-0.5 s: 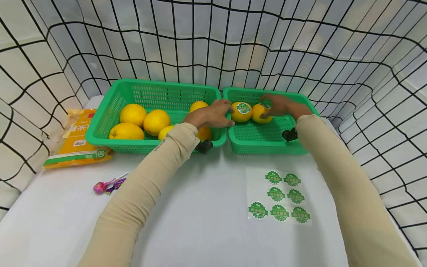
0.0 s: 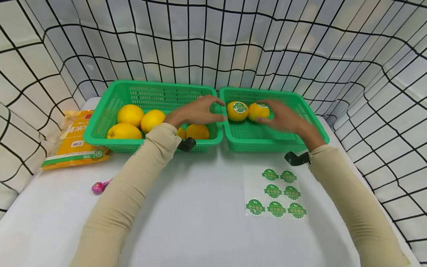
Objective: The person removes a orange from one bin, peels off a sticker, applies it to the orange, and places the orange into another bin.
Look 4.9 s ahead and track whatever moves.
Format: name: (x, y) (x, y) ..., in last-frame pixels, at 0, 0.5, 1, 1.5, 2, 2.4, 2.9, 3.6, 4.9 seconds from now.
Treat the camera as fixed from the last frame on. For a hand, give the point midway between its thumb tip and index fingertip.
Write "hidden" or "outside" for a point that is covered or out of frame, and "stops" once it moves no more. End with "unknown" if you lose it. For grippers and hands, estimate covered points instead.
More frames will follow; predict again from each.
oval yellow orange: (196, 110) (196, 110) (197, 112) (191, 108) (207, 147) (216, 179) (209, 178) stops
round green sticker: (255, 207) (255, 207) (255, 207) (255, 207) (255, 207) (255, 207) (255, 207) (256, 208) (213, 173)
left hand: (217, 113) (194, 99) (198, 107) (192, 103) (207, 144) (215, 177) (205, 175) (201, 173) (202, 172)
right hand: (248, 111) (219, 130) (211, 131) (215, 130) (231, 125) (232, 124) (246, 190) (249, 200) (207, 169)

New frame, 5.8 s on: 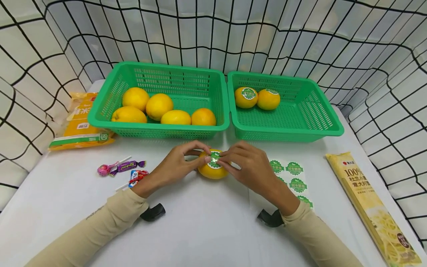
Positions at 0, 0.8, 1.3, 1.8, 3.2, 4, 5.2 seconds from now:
oval yellow orange: (213, 165) (213, 164) (213, 165) (214, 165) (215, 166) (251, 179) (294, 104)
round green sticker: (215, 160) (214, 159) (214, 160) (215, 161) (218, 163) (257, 177) hidden
left hand: (202, 157) (201, 157) (200, 157) (201, 159) (199, 159) (237, 119) (229, 112)
right hand: (211, 163) (209, 158) (208, 154) (209, 152) (203, 165) (238, 177) (276, 103)

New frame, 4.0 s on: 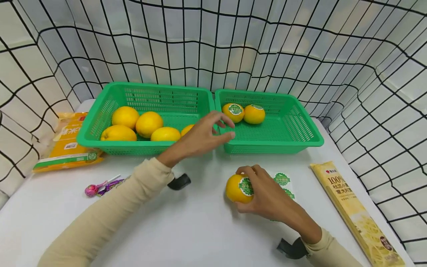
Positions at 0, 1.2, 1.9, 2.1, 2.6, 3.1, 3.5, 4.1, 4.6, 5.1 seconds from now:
oval yellow orange: (240, 189) (277, 117) stops
round yellow orange: (149, 125) (149, 125) (149, 125) (149, 125) (149, 125) (149, 125) (149, 125) (149, 125) (151, 125) (154, 116)
round green sticker: (246, 187) hidden hidden hidden (279, 110) stops
left hand: (225, 132) (218, 125) (217, 126) (217, 126) (216, 123) (183, 121) (164, 125) (153, 110) (154, 117) (159, 114)
right hand: (228, 189) (261, 116) (260, 116) (261, 116) (268, 112) (269, 126) (238, 138) (206, 135) stops

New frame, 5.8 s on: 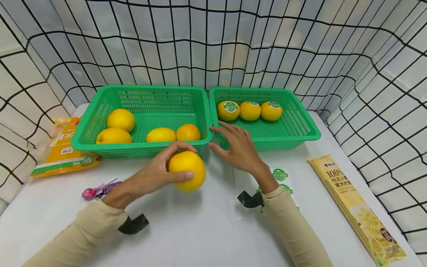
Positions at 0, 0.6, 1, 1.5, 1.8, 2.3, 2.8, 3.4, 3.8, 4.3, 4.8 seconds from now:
round yellow orange: (187, 171) (198, 179) (198, 174) (196, 174) (196, 174) (198, 175) (197, 176) (196, 176) (195, 175) stops
round green sticker: (259, 175) (259, 175) (259, 175) (260, 172) (260, 173) (261, 171) (210, 169) (200, 169) (199, 169) (197, 167) (198, 165)
left hand: (187, 162) (194, 177) (194, 173) (190, 172) (189, 172) (191, 174) (192, 175) (188, 175) (188, 177) (185, 168) (187, 165)
right hand: (202, 136) (208, 133) (243, 157) (250, 173) (253, 171) (255, 167) (208, 164) (195, 165) (193, 174) (195, 173) (197, 169)

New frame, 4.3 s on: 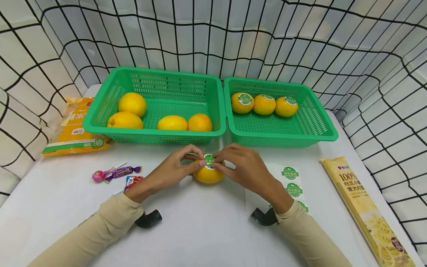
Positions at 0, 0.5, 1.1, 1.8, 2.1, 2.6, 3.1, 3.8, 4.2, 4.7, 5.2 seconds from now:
round yellow orange: (209, 169) (207, 169) (207, 168) (207, 169) (208, 169) (207, 170) (207, 169) (207, 169) (209, 171) (243, 178) (246, 178)
round green sticker: (209, 161) (210, 159) (208, 159) (208, 161) (208, 161) (208, 162) (207, 160) (207, 160) (211, 165) (247, 171) (252, 171)
left hand: (196, 161) (198, 157) (196, 157) (196, 160) (195, 161) (194, 162) (193, 160) (193, 161) (196, 166) (237, 117) (231, 106)
right hand: (206, 166) (208, 162) (202, 158) (201, 158) (201, 159) (205, 162) (204, 161) (203, 160) (198, 171) (229, 174) (237, 175)

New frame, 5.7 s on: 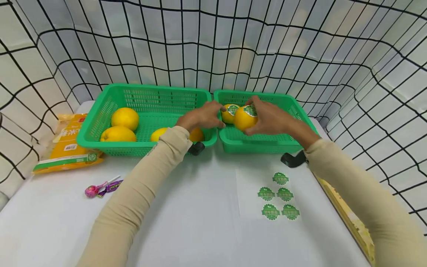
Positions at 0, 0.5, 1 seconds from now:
round yellow orange: (246, 119) (238, 130) (234, 128)
right hand: (237, 121) (223, 129) (221, 127)

